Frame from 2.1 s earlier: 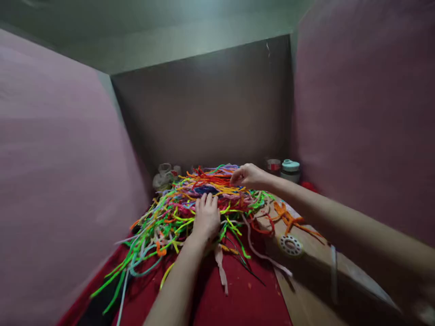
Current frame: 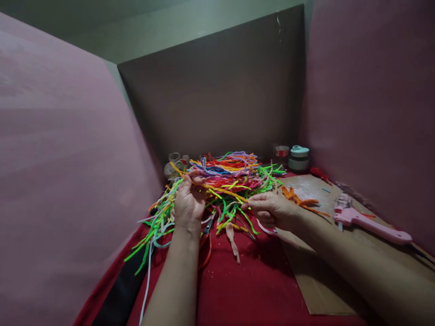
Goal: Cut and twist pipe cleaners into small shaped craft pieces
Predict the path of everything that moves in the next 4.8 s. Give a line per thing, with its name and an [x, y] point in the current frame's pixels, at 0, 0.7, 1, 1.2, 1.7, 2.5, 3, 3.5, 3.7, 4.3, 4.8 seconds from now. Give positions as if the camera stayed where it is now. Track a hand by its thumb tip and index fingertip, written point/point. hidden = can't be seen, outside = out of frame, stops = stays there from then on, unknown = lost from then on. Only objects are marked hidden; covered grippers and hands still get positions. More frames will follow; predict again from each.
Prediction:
yellow-orange pipe cleaner: [223, 191] [234, 213] [235, 205] [238, 206] [252, 208] [247, 203] [245, 209] [245, 209] [246, 212] [246, 214] [244, 216]
red and yellow handled scissors: [205, 242] [205, 242] [205, 242] [205, 242] [205, 242] [205, 242] [209, 240] [221, 247] [227, 250] [226, 246] [226, 245]
left hand: [188, 174]/[193, 174] [200, 178]/[201, 178] [214, 179]/[214, 176] [217, 181]/[218, 181] [215, 181]/[217, 179] [209, 186]/[208, 188] [196, 255]/[200, 248] unknown
right hand: [249, 204]/[245, 209] [248, 218]/[232, 224] [241, 212]/[239, 216] [246, 211]/[243, 217] [255, 209]/[242, 220] [250, 206]/[243, 211] [247, 213]/[248, 215] [247, 212]/[250, 215] [245, 213]/[251, 218] [247, 219]/[245, 218] [246, 222]/[244, 220]

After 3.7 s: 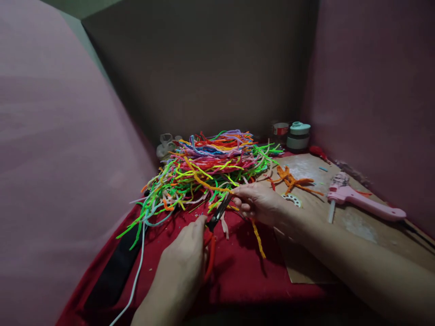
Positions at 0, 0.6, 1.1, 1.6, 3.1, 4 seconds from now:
red and yellow handled scissors: [211, 229] [211, 225] [211, 225] [211, 225] [213, 224] [192, 221]
left hand: [197, 243]/[205, 221] [193, 239]/[202, 220] [194, 238]/[203, 220] [195, 237]/[203, 216] [201, 237]/[209, 219] [206, 225]/[201, 212]
right hand: [232, 194]/[237, 198] [234, 199]/[231, 198] [232, 202]/[230, 200] [235, 202]/[229, 201] [238, 202]/[241, 209] [236, 198]/[235, 201]

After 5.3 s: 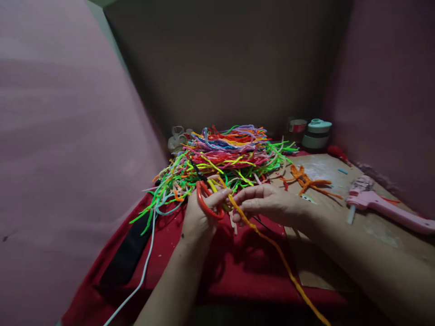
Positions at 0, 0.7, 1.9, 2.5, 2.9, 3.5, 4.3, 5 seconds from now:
yellow-orange pipe cleaner: [258, 232] [285, 231] [286, 221] [285, 221] [286, 222] [286, 223] [285, 222] [278, 224]
red and yellow handled scissors: [206, 188] [218, 184] [236, 198] [235, 198] [235, 198] [235, 198] [235, 199] [201, 212]
left hand: [228, 190]/[220, 178] [237, 191]/[227, 175] [231, 206]/[230, 190] [228, 206]/[227, 191] [229, 206]/[226, 190] [228, 206]/[227, 192] [229, 207]/[227, 193] [199, 219]/[197, 217]
right hand: [244, 206]/[236, 207] [241, 197]/[244, 201] [254, 180]/[256, 178] [254, 184]/[257, 179] [255, 184]/[256, 180] [254, 185]/[256, 179] [253, 187]/[256, 182] [256, 178]/[260, 177]

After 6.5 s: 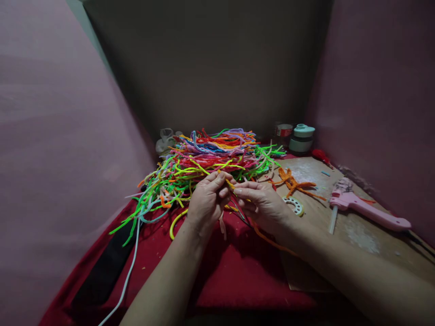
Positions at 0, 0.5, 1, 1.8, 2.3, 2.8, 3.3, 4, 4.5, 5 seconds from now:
yellow-orange pipe cleaner: [257, 230] [224, 201] [226, 185] [201, 192] [197, 191] [194, 191] [193, 190] [190, 178] [199, 155] [235, 179]
left hand: [228, 174]/[230, 178] [197, 165]/[197, 169] [207, 169]/[213, 166] [186, 168]/[181, 170] [179, 169]/[173, 173] [175, 169]/[173, 169] [173, 168]/[173, 168] [170, 165]/[170, 164] [171, 166]/[173, 162] [226, 178]/[227, 176]
right hand: [235, 192]/[236, 191] [227, 205]/[224, 212] [233, 192]/[231, 199] [220, 210]/[218, 222] [223, 211]/[222, 223] [220, 216]/[219, 224] [223, 210]/[220, 219] [231, 195]/[227, 202] [250, 176]/[244, 173] [242, 176]/[236, 182]

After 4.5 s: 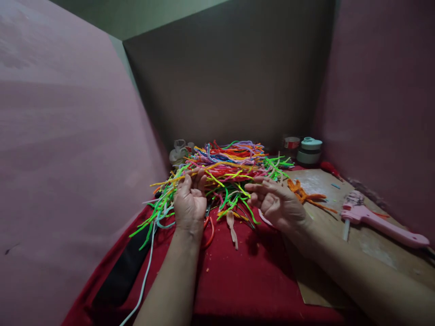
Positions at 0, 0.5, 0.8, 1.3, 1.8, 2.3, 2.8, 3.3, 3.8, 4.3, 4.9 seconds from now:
yellow-orange pipe cleaner: [215, 166] [248, 189] [247, 197] [244, 190] [232, 187] [229, 186] [228, 186] [227, 190] [225, 193] [223, 197] [222, 197]
left hand: [190, 175]/[192, 172] [240, 187]/[241, 186] [242, 190]/[243, 189] [253, 197]/[252, 199] [242, 190]/[242, 194] [241, 189]/[240, 192] [239, 187]/[236, 188] [230, 184]/[228, 188] [222, 181]/[219, 186] [219, 182]/[214, 188] [217, 181]/[213, 186]
right hand: [262, 187]/[256, 183] [255, 186]/[249, 191] [251, 200]/[251, 209] [249, 214]/[251, 223] [247, 200]/[248, 205] [246, 204]/[249, 204] [241, 206]/[242, 216] [242, 214]/[245, 226] [240, 218]/[245, 232] [238, 224]/[248, 237] [239, 223]/[244, 236]

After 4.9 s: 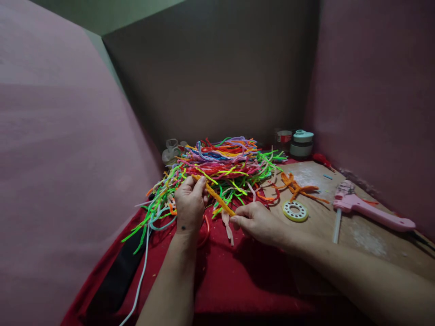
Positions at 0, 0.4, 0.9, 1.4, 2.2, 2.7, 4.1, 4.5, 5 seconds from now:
yellow-orange pipe cleaner: [214, 195] [212, 195] [227, 186] [224, 185] [225, 187] [223, 192] [231, 191] stops
left hand: [208, 178]/[205, 185] [192, 173]/[193, 175] [237, 197]/[237, 204] [235, 194]/[235, 199] [235, 190]/[228, 202] [225, 185]/[221, 194] [238, 193]/[234, 197] [237, 192]/[234, 200] [234, 199]/[242, 196]
right hand: [232, 220]/[238, 232] [231, 220]/[237, 234] [232, 206]/[237, 220] [238, 203]/[232, 212] [237, 200]/[234, 211] [233, 210]/[237, 216] [237, 204]/[238, 208] [240, 201]/[240, 205] [241, 203]/[244, 207]

